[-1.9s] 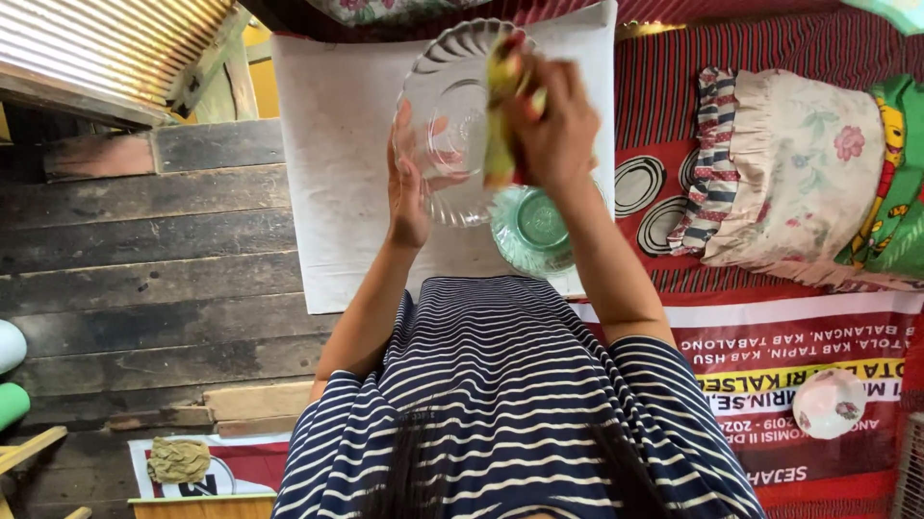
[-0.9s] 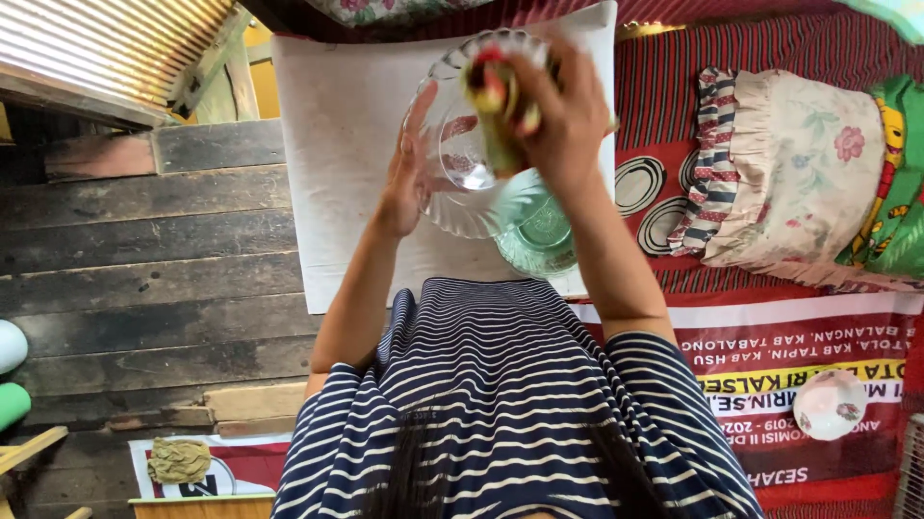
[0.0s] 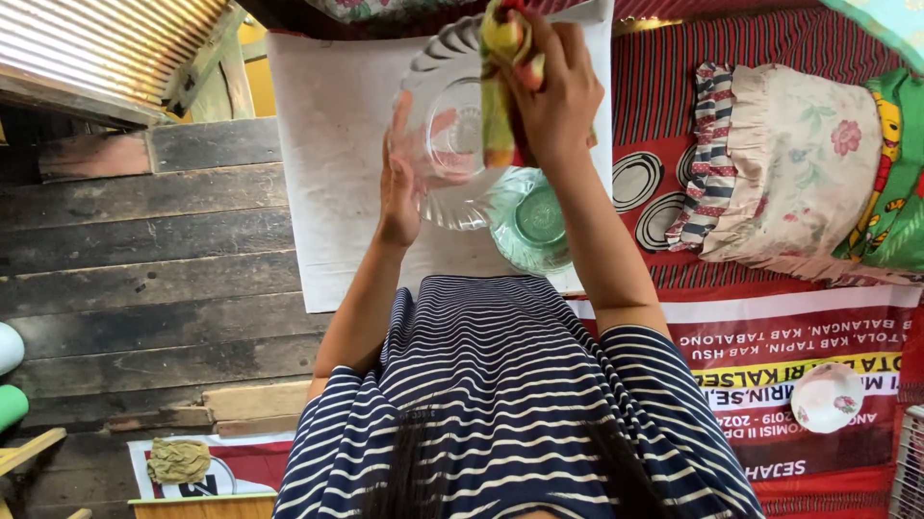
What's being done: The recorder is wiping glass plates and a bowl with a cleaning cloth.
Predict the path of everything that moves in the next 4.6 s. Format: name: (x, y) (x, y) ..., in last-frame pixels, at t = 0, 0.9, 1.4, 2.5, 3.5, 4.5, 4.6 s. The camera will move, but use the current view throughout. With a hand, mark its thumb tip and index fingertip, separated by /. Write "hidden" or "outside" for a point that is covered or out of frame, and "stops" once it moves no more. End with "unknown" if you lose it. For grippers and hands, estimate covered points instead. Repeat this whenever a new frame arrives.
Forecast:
clear glass plate: (465, 127) (487, 145) (479, 136) (460, 123) (471, 136) (462, 138) (478, 140)
yellow, green and red checked cloth: (508, 84) (514, 105) (495, 83) (530, 90) (489, 105) (522, 104) (534, 99)
left hand: (392, 160)/(402, 96) (405, 148)/(424, 92) (401, 162)/(411, 102) (399, 192)/(383, 127) (410, 180)/(410, 124) (416, 219)/(393, 159) (427, 219)/(410, 167)
right hand: (500, 69)/(527, 23) (500, 93)/(505, 40) (494, 76)/(511, 17) (518, 61)/(555, 25) (493, 100)/(501, 62) (506, 78)/(549, 40) (519, 74)/(552, 30)

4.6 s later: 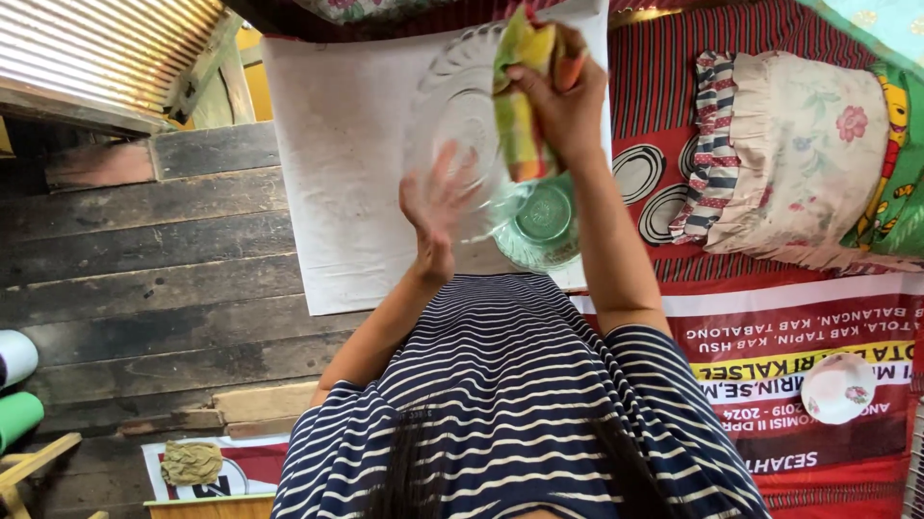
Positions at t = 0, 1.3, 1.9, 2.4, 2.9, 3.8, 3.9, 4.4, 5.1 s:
clear glass plate: (474, 137) (472, 135) (457, 125) (440, 97) (464, 102) (478, 142) (479, 145) (488, 159) (477, 139)
yellow, green and red checked cloth: (528, 94) (500, 111) (499, 127) (500, 189) (560, 162) (451, 169) (468, 154) (545, 103) (516, 98)
left hand: (424, 217)/(407, 166) (406, 179)/(402, 115) (399, 182)/(391, 119) (380, 107)/(371, 71) (369, 106)/(390, 96) (410, 131)/(429, 123) (409, 126)/(433, 126) (405, 130)/(434, 155) (400, 114)/(421, 108)
right hand: (513, 69)/(545, 24) (495, 98)/(509, 54) (497, 109)/(510, 76) (483, 192)/(469, 157) (556, 137)/(555, 115) (448, 170)/(442, 128) (463, 153)/(471, 107) (534, 65)/(533, 59) (502, 76)/(534, 25)

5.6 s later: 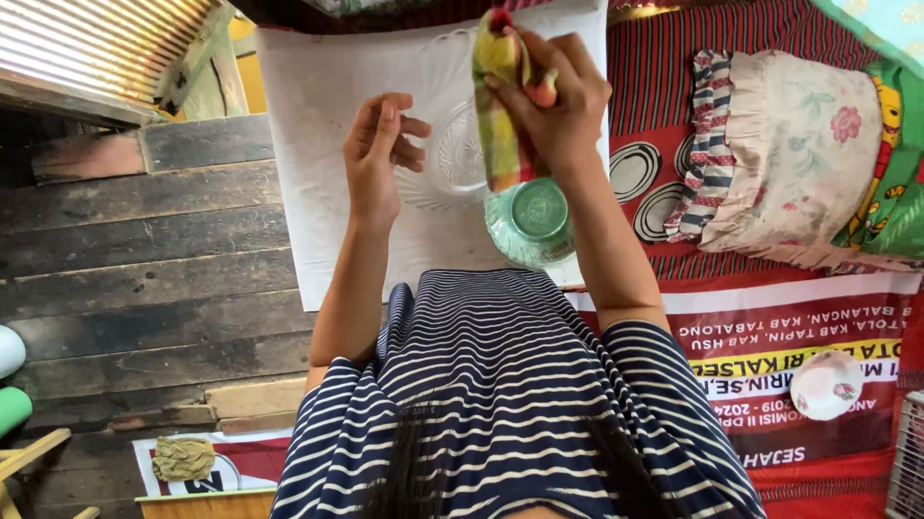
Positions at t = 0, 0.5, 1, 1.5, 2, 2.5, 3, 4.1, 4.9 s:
clear glass plate: (468, 133) (465, 143) (486, 154) (473, 142) (470, 138) (466, 144) (487, 142) (464, 106) (477, 125)
yellow, green and red checked cloth: (507, 99) (515, 113) (545, 104) (496, 119) (488, 124) (492, 120) (557, 100) (475, 131) (546, 98)
left hand: (385, 108)/(406, 102) (388, 111)/(407, 109) (437, 120)/(444, 102) (402, 107)/(413, 97) (389, 109)/(400, 99) (386, 114)/(394, 105) (402, 96)/(414, 79) (376, 102)/(391, 91) (376, 120)/(394, 110)
right hand: (493, 96)/(519, 57) (495, 91)/(533, 73) (521, 77)/(530, 50) (489, 116)/(499, 80) (484, 111)/(494, 70) (477, 102)/(497, 62) (542, 59)/(546, 41) (479, 132)/(480, 82) (535, 61)/(538, 40)

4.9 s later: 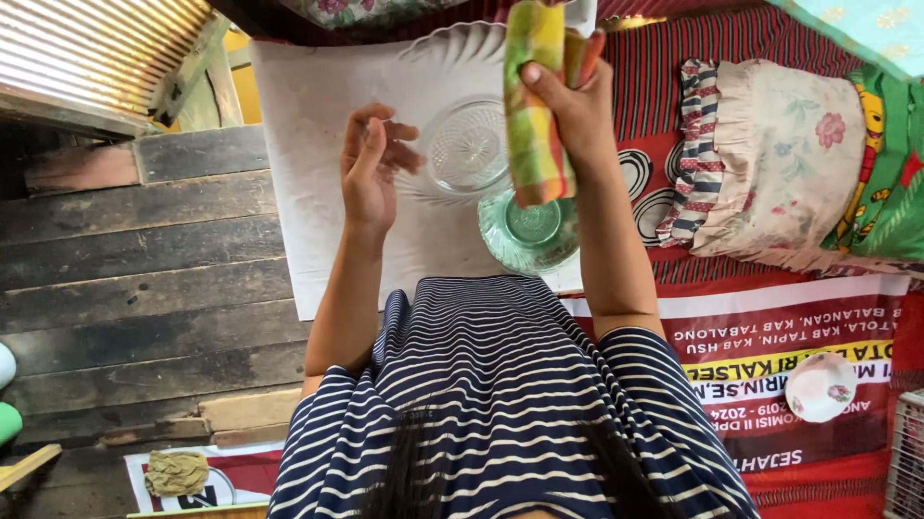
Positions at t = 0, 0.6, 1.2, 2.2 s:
clear glass plate: (471, 130) (469, 124) (462, 118) (406, 107)
yellow, green and red checked cloth: (539, 104) (478, 139) (455, 156) (480, 167)
left hand: (371, 125)/(389, 115) (388, 105)/(393, 87) (365, 117)/(374, 100) (323, 150)/(320, 127)
right hand: (527, 68)/(530, 47) (477, 141)/(479, 82) (458, 153)/(467, 136) (494, 154)/(493, 138)

